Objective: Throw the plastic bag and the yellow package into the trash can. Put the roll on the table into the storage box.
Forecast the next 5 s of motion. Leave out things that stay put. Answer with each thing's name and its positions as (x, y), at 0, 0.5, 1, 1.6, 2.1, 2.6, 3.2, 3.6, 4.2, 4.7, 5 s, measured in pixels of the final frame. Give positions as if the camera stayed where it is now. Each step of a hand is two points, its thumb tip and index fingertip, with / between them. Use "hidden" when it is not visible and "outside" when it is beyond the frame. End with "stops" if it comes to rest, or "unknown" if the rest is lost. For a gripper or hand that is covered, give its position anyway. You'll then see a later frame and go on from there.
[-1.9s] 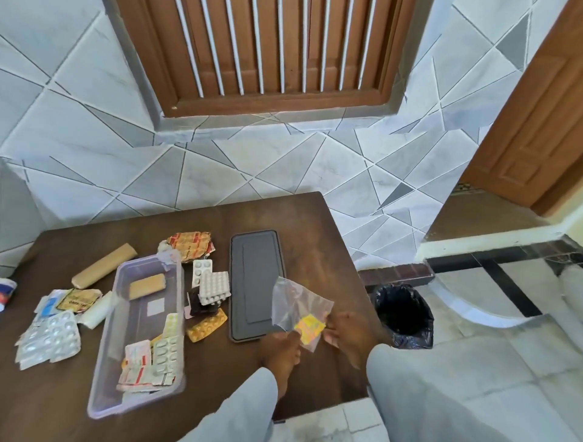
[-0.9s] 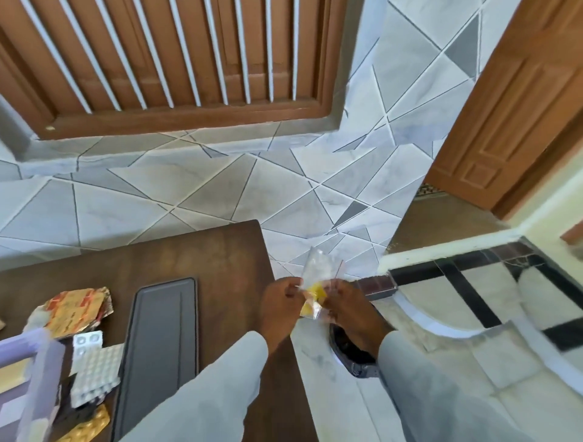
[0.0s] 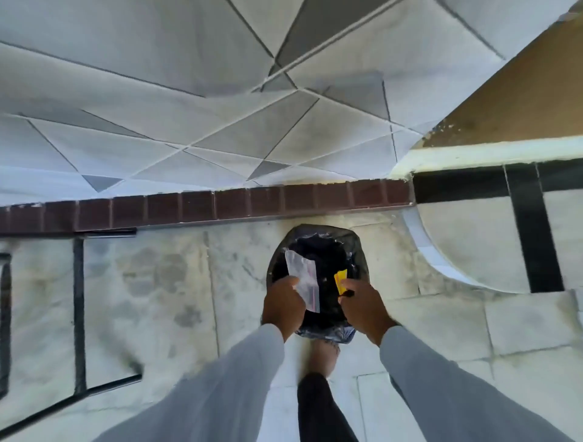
clear plastic bag: (302, 278) (295, 284) (276, 320) hidden hidden hidden hidden hidden hidden hidden hidden
small yellow package: (342, 282) (321, 280) (321, 280) hidden hidden hidden hidden hidden hidden hidden hidden
left hand: (293, 293)/(299, 280) (286, 297)/(292, 281) (257, 219)/(269, 205) unknown
right hand: (344, 301)/(338, 287) (322, 301)/(318, 286) (292, 222)/(289, 191) unknown

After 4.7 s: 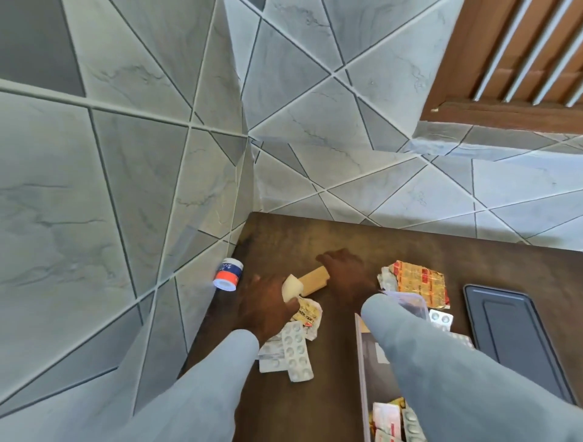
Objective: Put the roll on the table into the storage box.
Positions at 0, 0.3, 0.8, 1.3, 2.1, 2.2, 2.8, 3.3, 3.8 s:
short white bandage roll: (291, 288) (268, 283) (328, 293) (386, 335) (377, 341) (376, 342) (370, 347) stops
long tan bandage roll: (317, 278) (323, 275) (429, 309) (411, 343) stops
red, white and blue tape roll: (228, 274) (228, 274) (228, 274) (228, 274) (228, 274) (228, 274) (228, 274) (247, 279) (409, 369)
left hand: (300, 297)/(284, 278) (275, 292)/(261, 273) (341, 290)/(328, 264) (399, 343)/(384, 317) (388, 368)/(372, 335) (390, 364)/(373, 333) (264, 285)/(254, 273) (248, 281)/(247, 262) (430, 361)/(403, 360)
right hand: (326, 281)/(318, 256) (310, 287)/(306, 272) (409, 290)/(435, 288) (406, 324)/(418, 308) (412, 350)/(410, 337) (411, 349)/(409, 336) (393, 311)/(395, 299) (427, 318)/(423, 303) (396, 389)/(400, 348)

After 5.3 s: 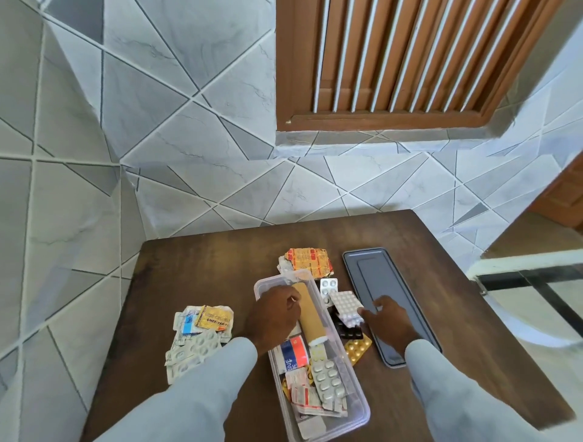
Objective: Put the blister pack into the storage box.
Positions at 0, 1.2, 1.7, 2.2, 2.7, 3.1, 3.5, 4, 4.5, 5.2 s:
white and dark blister packs: (347, 309) (350, 312) (391, 299) (390, 278) (305, 290) (303, 289) (291, 293) (292, 296) stops
small silver blister pack: (328, 288) (336, 284) (351, 304) (336, 288) (272, 309) (277, 309) (268, 295) (271, 301) (275, 308) (275, 308)
left hand: (297, 298)/(301, 295) (342, 287)/(335, 283) (352, 309)/(343, 294) (338, 269)/(336, 258) (263, 301)/(265, 295) (259, 300)/(265, 290) (265, 302)/(270, 290) (278, 313)/(277, 297) (269, 294)/(277, 291) (243, 338)/(247, 336)
right hand: (357, 313)/(372, 307) (349, 322)/(358, 314) (394, 309)/(394, 301) (392, 286)/(394, 275) (306, 298)/(312, 282) (304, 296)/(308, 284) (291, 304)/(293, 290) (311, 305)/(304, 289) (345, 304)/(340, 305) (365, 359)/(345, 340)

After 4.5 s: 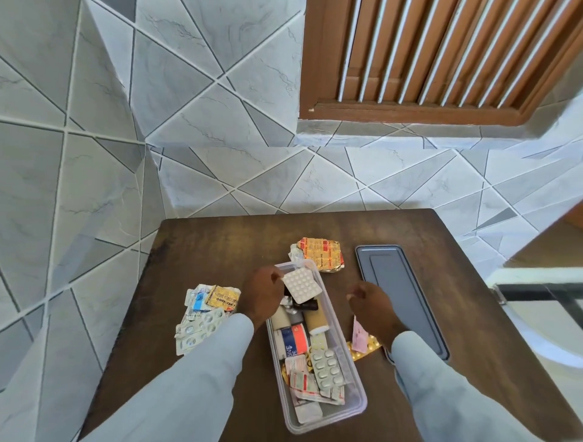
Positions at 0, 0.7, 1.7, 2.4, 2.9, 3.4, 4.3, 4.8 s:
gold and pink blister packs: (363, 342) (358, 347) (344, 325) (364, 298) (336, 296) (325, 350) (329, 378) (329, 378)
large silver blister packs: (200, 331) (200, 331) (221, 333) (204, 341) (213, 342) (214, 345) (215, 350) (204, 340)
left hand: (278, 280)/(285, 279) (249, 320)/(253, 319) (231, 322)/(194, 305) (201, 324)/(198, 321) (215, 322)/(192, 310) (217, 338)/(198, 327) (224, 346)/(188, 325) (197, 331)/(196, 316)
right hand: (353, 298)/(347, 298) (368, 355)/(350, 333) (343, 334)/(351, 317) (362, 300)/(367, 303) (337, 294)/(336, 287) (329, 341)/(320, 329) (304, 328)/(298, 318) (270, 327)/(267, 315)

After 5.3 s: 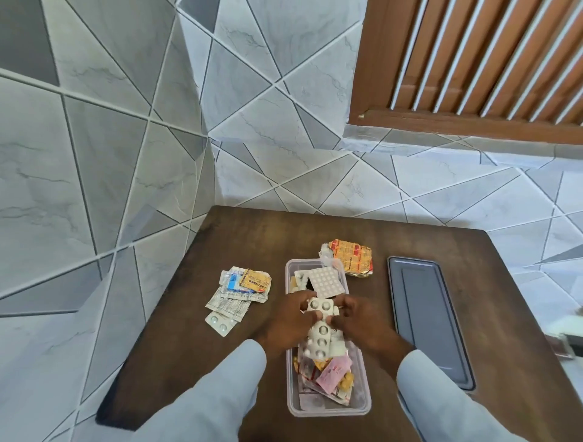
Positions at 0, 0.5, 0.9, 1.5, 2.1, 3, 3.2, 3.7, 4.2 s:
large silver blister packs: (322, 334) (317, 373) (317, 373) (317, 373) (317, 373) hidden hidden hidden hidden
blue and yellow medicine strips: (247, 282) (247, 282) (247, 282) (237, 284) (242, 270) (319, 367) (318, 370) (316, 380) (316, 380)
left hand: (319, 312)/(321, 297) (268, 301)/(268, 294) (215, 287)/(205, 284) (225, 295)/(221, 279) (215, 264)/(222, 263) (309, 342)/(298, 325) (305, 341)/(299, 323) (279, 310)/(275, 311) (229, 298)/(211, 291)
right hand: (328, 321)/(326, 312) (329, 333)/(326, 320) (273, 290)/(276, 284) (243, 291)/(245, 267) (238, 267)/(246, 259) (320, 362)/(328, 347) (317, 363)/(331, 347) (305, 332)/(322, 319) (237, 288)/(242, 273)

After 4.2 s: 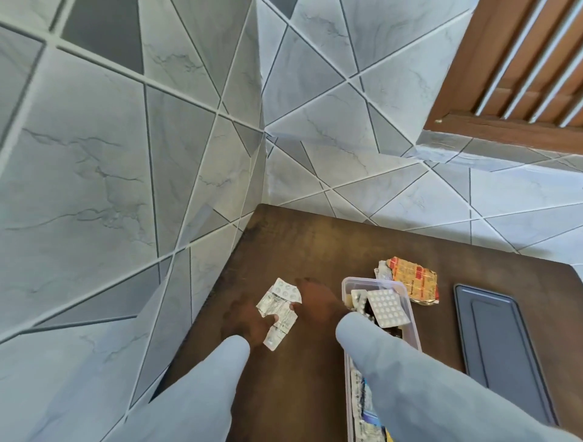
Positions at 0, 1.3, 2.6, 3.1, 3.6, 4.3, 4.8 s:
pair of silver blister strips: (281, 299) (309, 271) (390, 411) (406, 407) (403, 416) (394, 414) (390, 416)
silver blister pack with large pills: (275, 335) (287, 311) (358, 381) (365, 389) (365, 422) (361, 421) (356, 419)
left hand: (279, 311)/(259, 299) (287, 328)/(270, 308) (356, 399)/(362, 365) (360, 391)/(354, 371) (374, 393)/(372, 373) (362, 414)/(364, 380) (358, 332)/(354, 324)
right hand: (290, 303)/(294, 285) (316, 277)/(317, 273) (409, 405)/(413, 381) (417, 391)/(422, 385) (401, 419)/(403, 381) (394, 418)/(395, 377) (416, 398)/(413, 391)

